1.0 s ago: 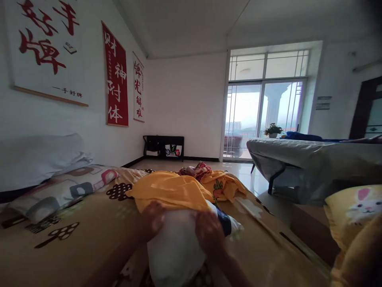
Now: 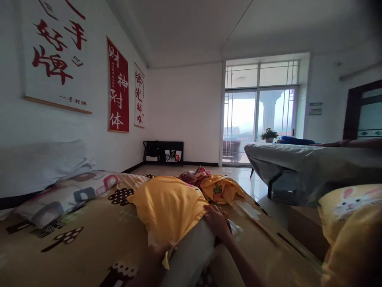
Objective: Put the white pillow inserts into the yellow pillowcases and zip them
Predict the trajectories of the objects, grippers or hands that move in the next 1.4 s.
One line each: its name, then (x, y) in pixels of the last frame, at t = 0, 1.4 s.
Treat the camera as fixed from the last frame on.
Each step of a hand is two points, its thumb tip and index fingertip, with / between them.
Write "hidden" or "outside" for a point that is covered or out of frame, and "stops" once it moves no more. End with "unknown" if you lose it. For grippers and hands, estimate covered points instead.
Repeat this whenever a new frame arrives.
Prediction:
white pillow insert: (196, 249) (188, 242)
yellow pillowcase: (170, 206) (184, 202)
left hand: (171, 240)/(174, 240) (161, 193)/(159, 203)
right hand: (208, 214)/(204, 206) (224, 189)/(221, 190)

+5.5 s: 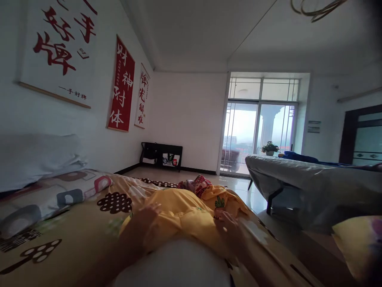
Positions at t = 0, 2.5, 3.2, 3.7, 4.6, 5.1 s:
white pillow insert: (176, 267) (191, 234) (196, 237) (191, 244) (187, 243) (187, 239)
left hand: (155, 222)/(162, 210) (192, 230)/(192, 227) (193, 224)/(194, 241) unknown
right hand: (216, 217)/(212, 214) (190, 246)/(193, 254) unknown

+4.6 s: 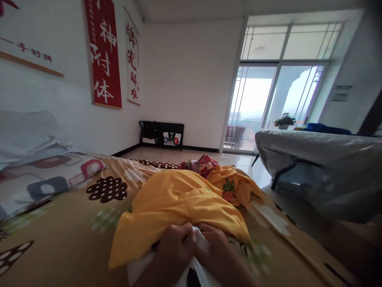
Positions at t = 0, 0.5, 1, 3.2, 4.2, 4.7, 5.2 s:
white pillow insert: (191, 261) (192, 252) (187, 271) outside outside outside outside
yellow pillowcase: (178, 206) (178, 206) (178, 206) hidden (177, 213) (181, 214) hidden
left hand: (196, 235)/(192, 252) (200, 202)/(199, 209) (171, 211)/(175, 211) unknown
right hand: (192, 245)/(192, 249) (188, 250)/(193, 216) (192, 261)/(184, 236) (195, 286)/(167, 267) outside/(204, 256) outside/(204, 253) outside/(213, 249)

